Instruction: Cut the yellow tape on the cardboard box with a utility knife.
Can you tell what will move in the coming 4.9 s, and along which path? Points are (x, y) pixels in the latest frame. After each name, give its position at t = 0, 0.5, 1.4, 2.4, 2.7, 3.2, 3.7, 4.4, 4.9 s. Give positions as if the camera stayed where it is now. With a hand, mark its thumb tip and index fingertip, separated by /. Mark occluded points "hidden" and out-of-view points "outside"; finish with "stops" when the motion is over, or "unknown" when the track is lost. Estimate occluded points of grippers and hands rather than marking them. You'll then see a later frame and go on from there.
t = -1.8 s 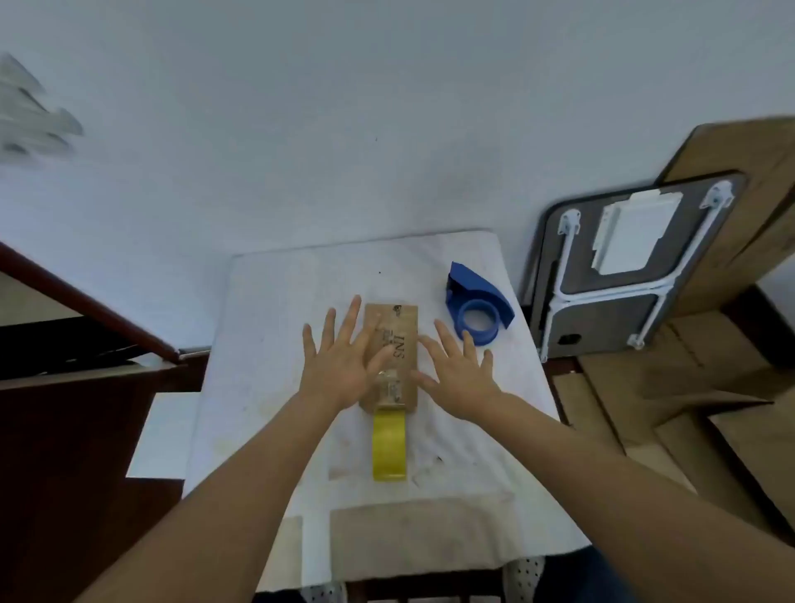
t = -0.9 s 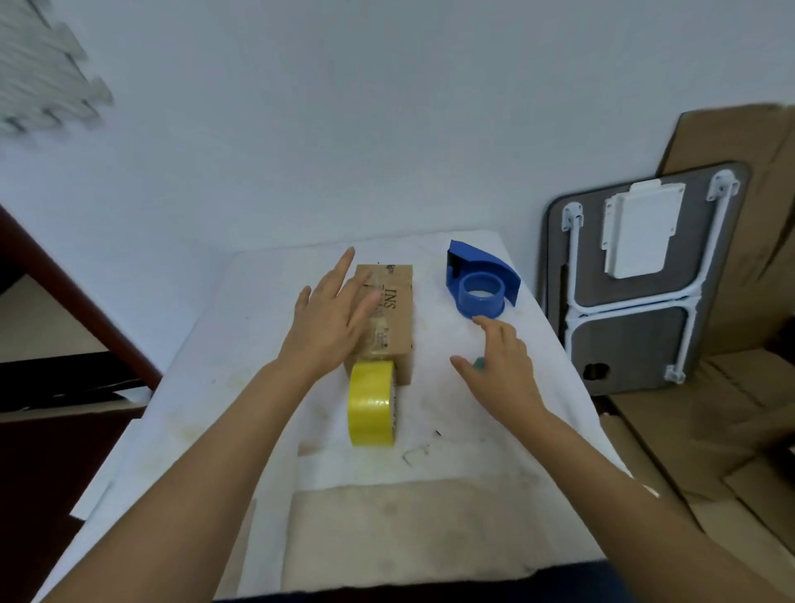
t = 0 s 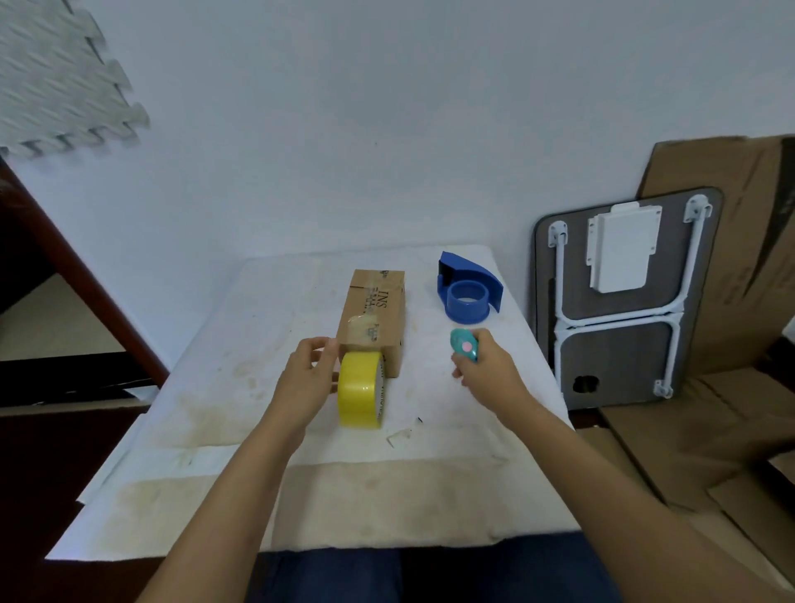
yellow tape roll: (360, 389) (365, 391) (363, 392) (368, 435) (354, 426) stops
small teal utility knife: (463, 344) (380, 305) (385, 314) (386, 312) (386, 311) (386, 311) (387, 310) (407, 314) (396, 335)
left hand: (334, 337)/(337, 341) (368, 353)/(354, 346) (376, 351)/(355, 349) (367, 376)/(369, 393) (368, 370)/(356, 379) (368, 385)/(377, 385) stops
right hand: (458, 350)/(460, 339) (371, 328)/(361, 324) (373, 334)/(365, 323) (373, 333)/(364, 322) (374, 332)/(365, 322) (373, 331)/(365, 321) (371, 330)/(364, 320) (407, 314)/(407, 305) (391, 327)/(385, 336)

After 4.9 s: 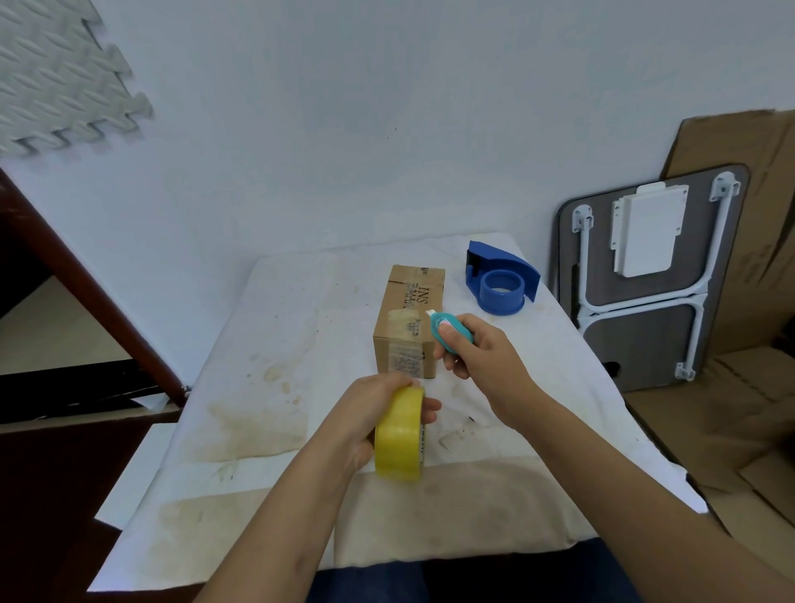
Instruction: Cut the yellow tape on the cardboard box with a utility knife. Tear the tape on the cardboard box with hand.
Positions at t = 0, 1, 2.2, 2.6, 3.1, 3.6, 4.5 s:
yellow tape roll: (400, 433) (399, 432) (398, 431) (399, 433) (390, 431) (293, 350) (295, 361)
small teal utility knife: (450, 331) (420, 352) (416, 357) (413, 358) (406, 332) (452, 300) (455, 371)
left hand: (416, 380)/(422, 380) (420, 380)/(424, 381) (418, 383)/(424, 383) (417, 384)/(422, 385) (411, 381)/(418, 386) (322, 335)/(329, 337) (396, 362)/(390, 350)
right hand: (442, 322)/(434, 332) (412, 352)/(421, 352) (424, 357)/(424, 350) (419, 357)/(422, 353) (407, 327)/(415, 332) (453, 299)/(444, 291) (436, 376)/(428, 371)

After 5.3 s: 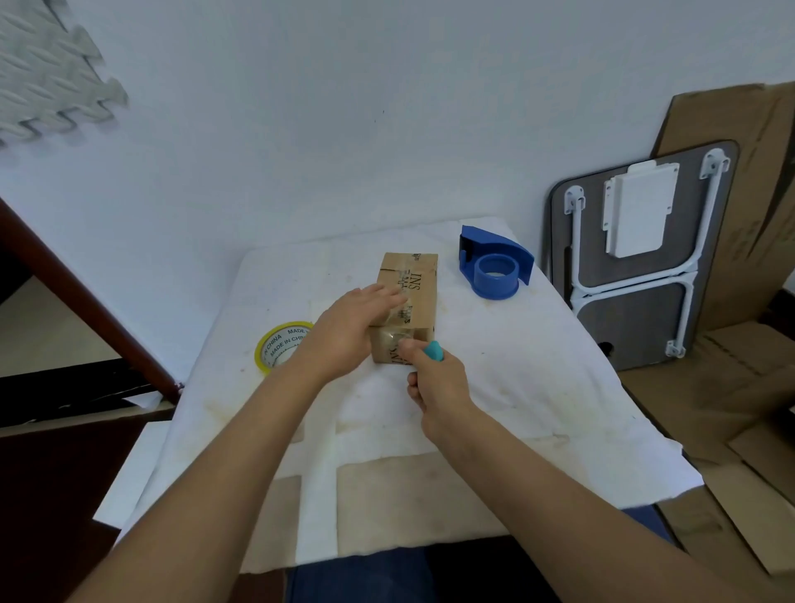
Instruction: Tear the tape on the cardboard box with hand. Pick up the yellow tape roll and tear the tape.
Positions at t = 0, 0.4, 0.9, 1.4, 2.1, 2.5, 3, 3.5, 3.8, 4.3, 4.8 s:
yellow tape roll: (284, 349) (284, 349) (284, 349) (284, 349) (284, 349) (284, 349) (284, 349) (284, 349) (294, 352) (316, 336) (444, 338)
small teal utility knife: (434, 352) (437, 350) (450, 351) (447, 355) (467, 344) (432, 327) (434, 327) (434, 326) (433, 322) (433, 289) (495, 307)
left hand: (357, 325)/(402, 293) (348, 341)/(401, 298) (376, 339)/(408, 297) (413, 332)/(404, 313) (409, 340)/(399, 318) (401, 352)/(399, 312) (398, 358)/(398, 314) (361, 306)/(353, 275) (311, 371)/(305, 363) (318, 315)/(330, 315) (421, 320)/(441, 314)
right hand: (403, 341)/(404, 343) (404, 351)/(406, 349) (418, 356)/(420, 354) (418, 350)/(425, 354) (441, 334)/(448, 326) (406, 340)/(403, 301) (417, 350)/(404, 299) (421, 348)/(409, 300) (409, 338)/(405, 302) (414, 288)/(396, 286) (471, 289)/(454, 269)

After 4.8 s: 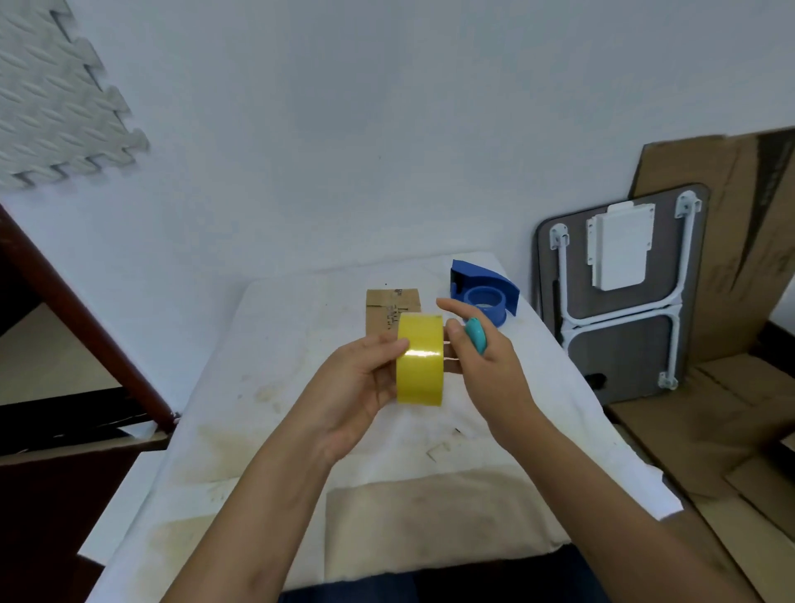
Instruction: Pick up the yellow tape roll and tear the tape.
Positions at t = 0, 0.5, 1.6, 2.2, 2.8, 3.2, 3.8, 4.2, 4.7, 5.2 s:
yellow tape roll: (420, 359) (471, 374) (500, 394) (507, 415) (491, 414) (469, 419) (461, 385) (457, 393) (487, 418) (509, 441)
small teal utility knife: (476, 334) (519, 341) (540, 364) (533, 378) (520, 386) (506, 404) (509, 388) (501, 391) (511, 378) (536, 368)
left hand: (406, 346)/(425, 340) (449, 402)/(462, 380) (451, 375)/(459, 360) (475, 398)/(495, 391) (461, 386)/(469, 358) (439, 383)/(440, 374) (423, 366)/(423, 347) (420, 377)/(428, 362) (479, 396)/(479, 381) (484, 431)/(509, 436)
right hand: (453, 318)/(438, 300) (480, 329)/(470, 327) (509, 342)/(491, 340) (514, 357)/(492, 356) (498, 367)/(482, 369) (482, 401)/(477, 398) (485, 373)/(482, 380) (482, 390)/(476, 387) (483, 366)/(476, 387) (510, 355)/(493, 363)

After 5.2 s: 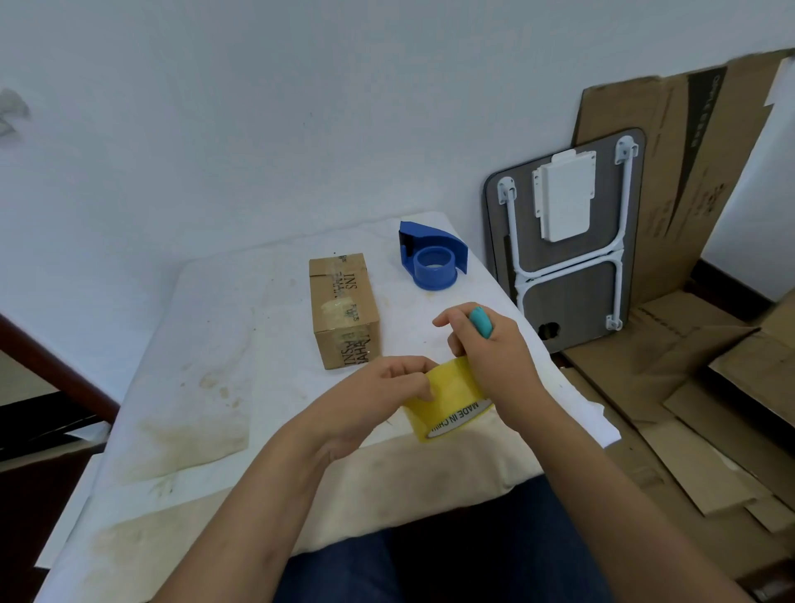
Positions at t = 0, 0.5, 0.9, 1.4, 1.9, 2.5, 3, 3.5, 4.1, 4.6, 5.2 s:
yellow tape roll: (447, 398) (451, 400) (443, 362) (414, 371) (413, 371) (407, 366) (409, 365) (409, 366) (410, 363) (432, 342) (434, 352)
small teal utility knife: (479, 322) (471, 325) (508, 320) (475, 340) (459, 388) (450, 387) (449, 392) (453, 385) (451, 364) (461, 354) (453, 365)
left hand: (430, 390)/(456, 392) (458, 398)/(459, 387) (427, 352)/(423, 302) (389, 346)/(418, 308) (397, 343)/(423, 312) (390, 338)/(418, 299) (394, 332)/(418, 300) (396, 333)/(420, 303) (389, 335)/(409, 297) (407, 350)/(407, 332) (373, 380)/(395, 369)
right hand: (454, 312)/(438, 322) (448, 312)/(435, 324) (477, 292)/(460, 310) (442, 330)/(432, 332) (415, 357)/(410, 362) (416, 370)/(405, 357) (424, 387)/(405, 356) (413, 369)/(402, 354) (414, 379)/(403, 353) (424, 355)/(427, 336) (422, 369)/(428, 344)

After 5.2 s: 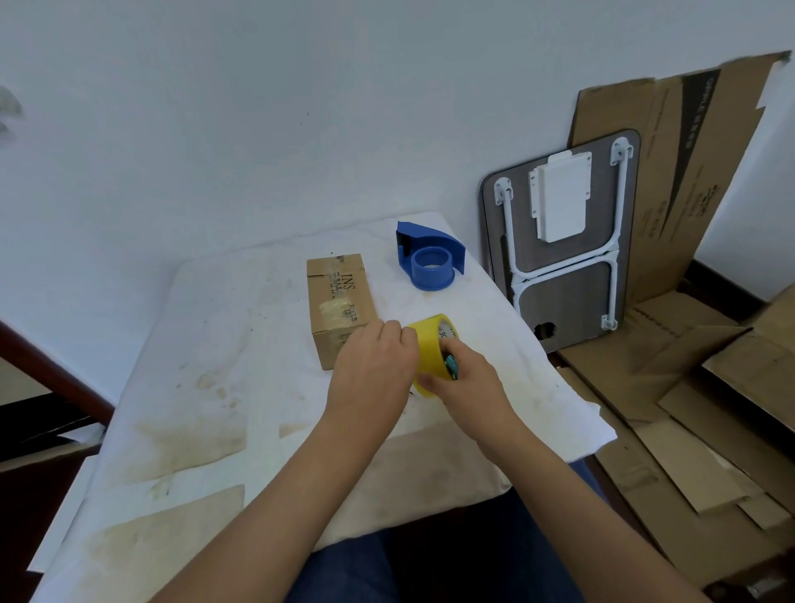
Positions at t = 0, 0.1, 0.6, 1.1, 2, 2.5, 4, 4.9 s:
yellow tape roll: (432, 352) (434, 352) (433, 352) (432, 354) (437, 361) (437, 363) (442, 376) (439, 369)
small teal utility knife: (451, 366) (450, 365) (454, 366) (459, 363) (466, 359) (469, 361) (479, 345) (476, 336)
left hand: (372, 380)/(393, 369) (384, 368)/(396, 371) (412, 349)/(407, 350) (415, 337)/(410, 342) (419, 326)/(413, 329) (440, 337)/(436, 315) (432, 344)/(443, 338) (413, 328)/(421, 330)
right hand: (420, 369)/(427, 344) (419, 369)/(425, 346) (419, 368)/(425, 346) (425, 360)/(426, 345) (429, 351)/(429, 347) (430, 347)/(429, 350) (443, 343)/(445, 341) (447, 331)/(439, 332)

